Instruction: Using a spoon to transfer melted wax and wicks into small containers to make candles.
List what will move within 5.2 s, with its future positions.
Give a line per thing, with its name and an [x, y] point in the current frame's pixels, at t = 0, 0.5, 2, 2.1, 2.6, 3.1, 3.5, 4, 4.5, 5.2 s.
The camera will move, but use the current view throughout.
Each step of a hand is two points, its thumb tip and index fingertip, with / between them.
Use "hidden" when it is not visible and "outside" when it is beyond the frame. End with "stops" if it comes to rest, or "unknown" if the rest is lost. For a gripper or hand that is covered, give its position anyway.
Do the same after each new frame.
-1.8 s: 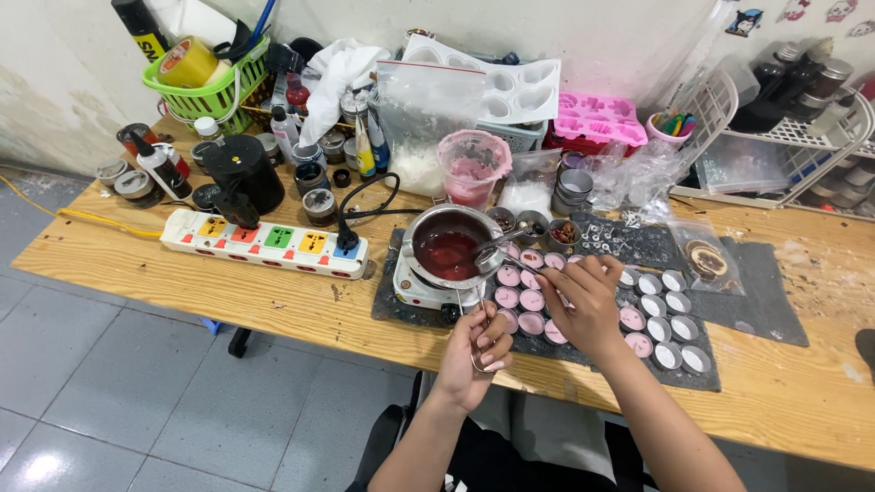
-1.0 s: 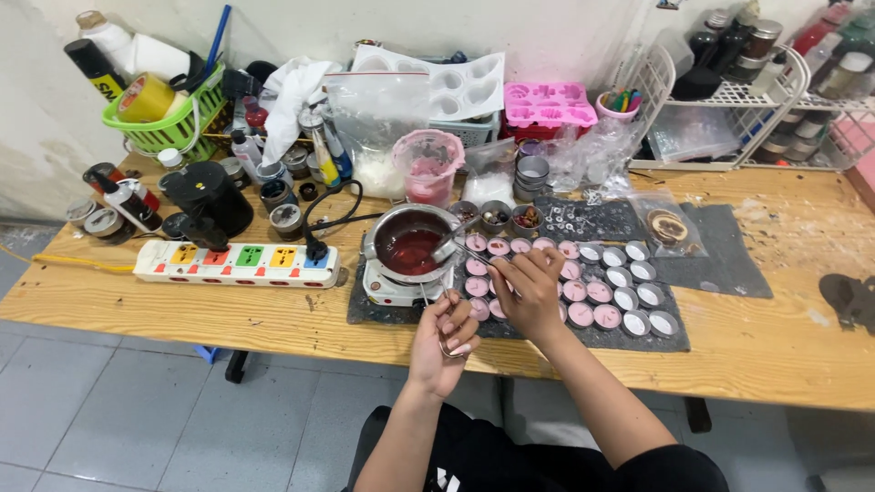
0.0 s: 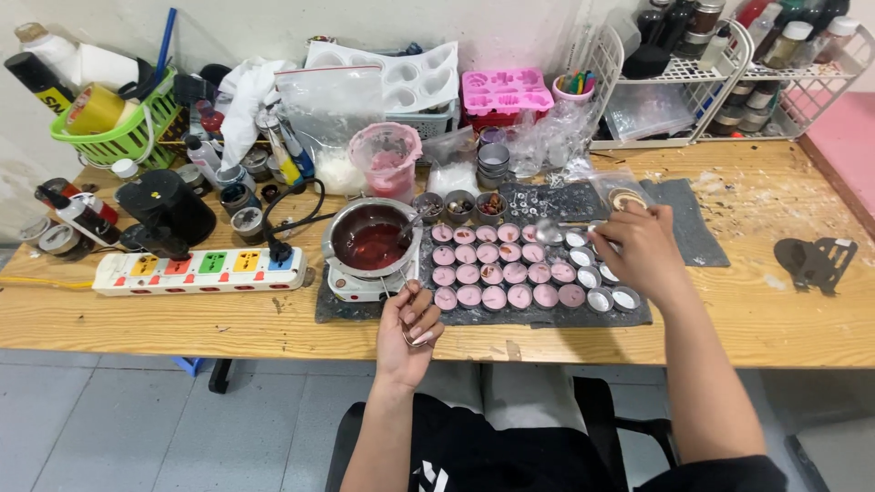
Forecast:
metal spoon: [407, 231] [407, 231] [395, 233] [398, 236] [393, 238] [380, 223] [383, 224] [388, 222] [384, 231] [387, 212]
metal tweezers: [580, 227] [580, 248] hidden hidden [511, 290] stops
empty aluminium tealight cup: [548, 232] [556, 255] stops
left hand: [407, 291]/[410, 295] [408, 291]/[412, 296] [409, 304]/[419, 303] [408, 303]/[420, 304] [407, 303]/[423, 305] [424, 290]/[429, 290] stops
right hand: [592, 237]/[597, 239] [583, 252]/[602, 254] [420, 228]/[409, 217] [412, 223]/[401, 220] [414, 240]/[402, 232] [396, 219]/[389, 213] [406, 236]/[390, 225] [416, 236]/[398, 224] [412, 250]/[390, 239] [405, 209]/[398, 203]

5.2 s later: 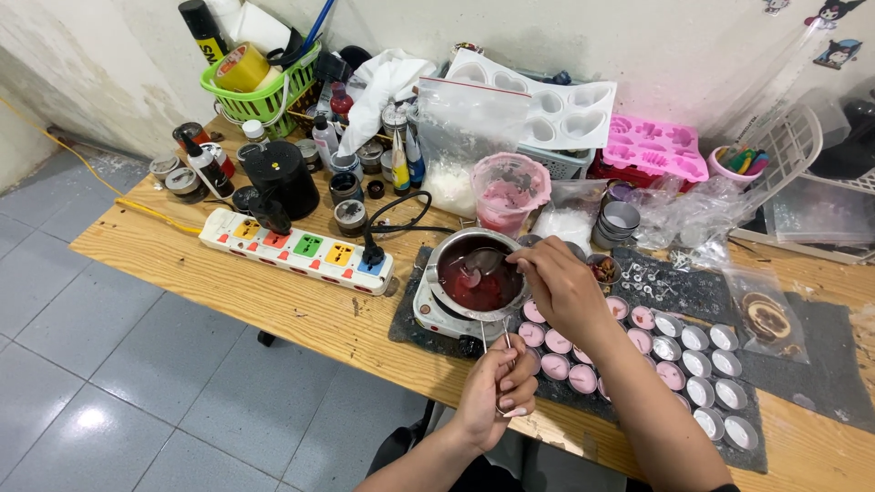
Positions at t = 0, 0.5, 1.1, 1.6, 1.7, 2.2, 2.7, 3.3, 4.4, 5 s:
right hand: [521, 265]/[515, 257] [510, 278]/[503, 267] [502, 287]/[494, 274] [526, 267]/[520, 256] [526, 270]/[522, 262] [526, 271]/[520, 265] [516, 280]/[512, 269] stops

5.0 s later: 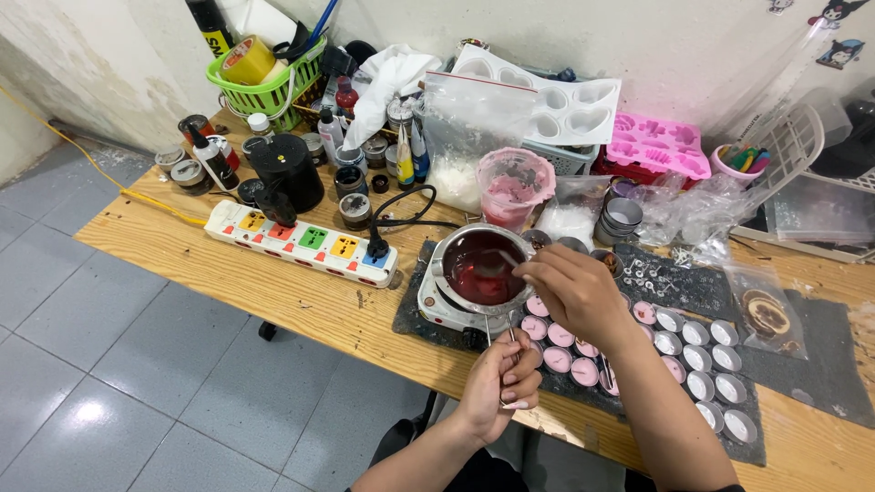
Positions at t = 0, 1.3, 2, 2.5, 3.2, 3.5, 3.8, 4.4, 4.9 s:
right hand: [525, 277]/[523, 269] [522, 276]/[518, 266] [525, 282]/[523, 270] [529, 271]/[526, 260] [514, 279]/[513, 272] [546, 258]/[541, 251] [530, 272]/[533, 266] [531, 251]/[524, 260] [527, 267]/[525, 265]

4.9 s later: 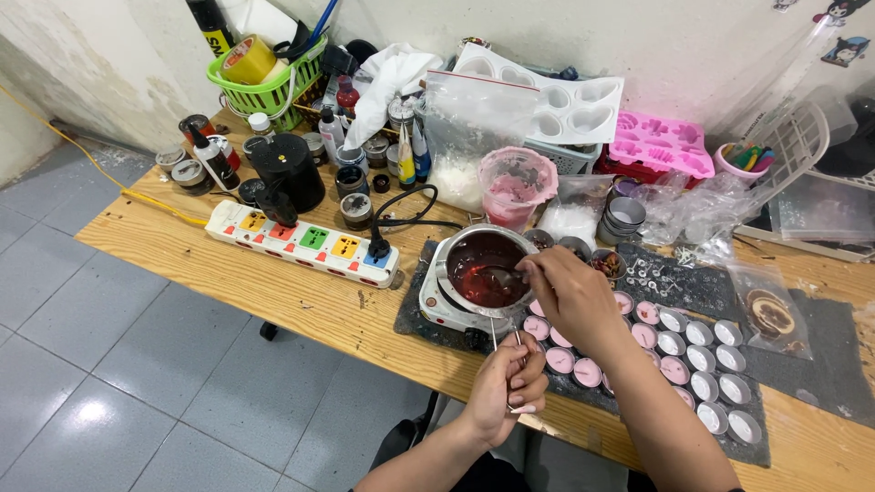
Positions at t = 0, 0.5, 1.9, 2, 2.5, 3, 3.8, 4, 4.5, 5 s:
metal spoon: [513, 276] [508, 275] [504, 287] [504, 287] [506, 285] [512, 272] [532, 274] stops
metal tweezers: hidden hidden hidden hidden hidden hidden [594, 335] [594, 332] [608, 323] [531, 311]
right hand: [528, 268]/[525, 266] [549, 250]/[534, 257] [532, 315]/[527, 307] [531, 318]/[527, 307] [533, 311]/[532, 305] [533, 272]/[527, 271] [601, 355]/[616, 360] [597, 354]/[613, 361] [609, 350]/[623, 348] [548, 347]/[546, 333]

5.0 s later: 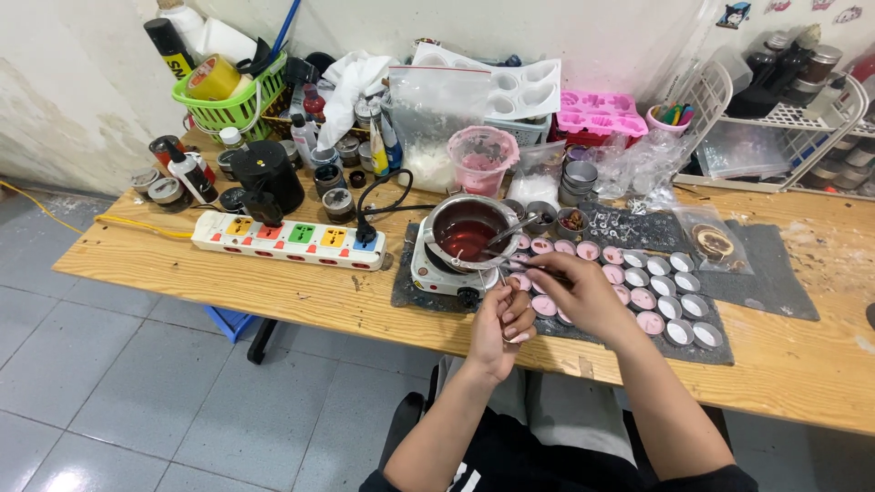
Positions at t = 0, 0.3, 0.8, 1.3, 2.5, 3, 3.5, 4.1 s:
metal tweezers: [513, 260] [481, 258] [570, 249] [660, 241] [659, 242] [664, 232] [623, 261] hidden
small candle wick: [458, 254] [455, 253] [560, 245] [637, 239] [635, 242] hidden hidden hidden
right hand: [533, 277]/[529, 267] [500, 271]/[506, 264] [579, 252]/[577, 251] [666, 239]/[671, 241] [665, 244]/[672, 246] [661, 237]/[668, 236] [616, 267]/[624, 256] [545, 257]/[550, 226]

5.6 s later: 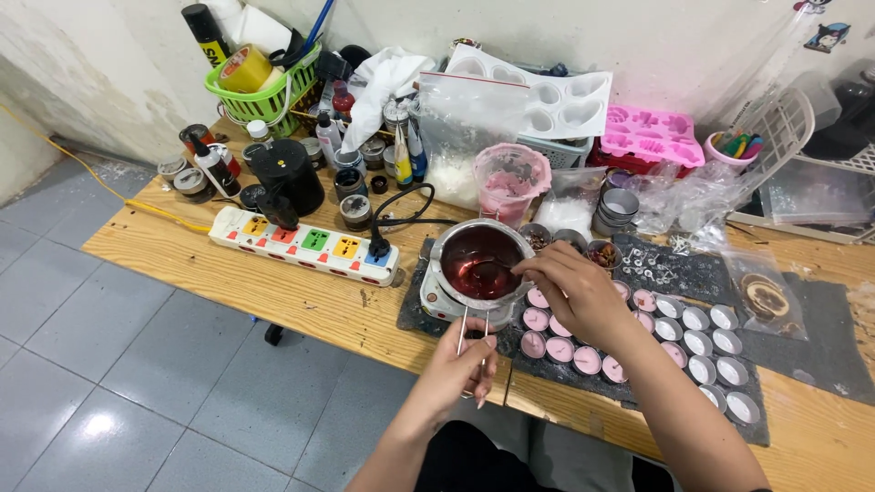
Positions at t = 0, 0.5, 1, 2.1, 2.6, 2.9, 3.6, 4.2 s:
steel melting pot with wire handle: [483, 262] [475, 262] [449, 168] [493, 131] [510, 131] [485, 150] [465, 266] [467, 264]
metal spoon: [506, 272] [529, 239] [524, 159] [557, 144] [558, 152] [539, 166] [503, 272] [499, 272]
left hand: [492, 340]/[490, 331] [447, 323]/[442, 329] [430, 233]/[423, 239] [462, 191]/[462, 184] [477, 194]/[477, 188] [477, 217]/[464, 219] [465, 326]/[462, 326] [461, 326]/[465, 330]
right hand: [532, 276]/[521, 266] [565, 247]/[555, 242] [578, 158]/[561, 151] [591, 148]/[580, 140] [591, 164]/[580, 151] [593, 169]/[577, 156] [537, 261]/[523, 248] [649, 331]/[658, 329]

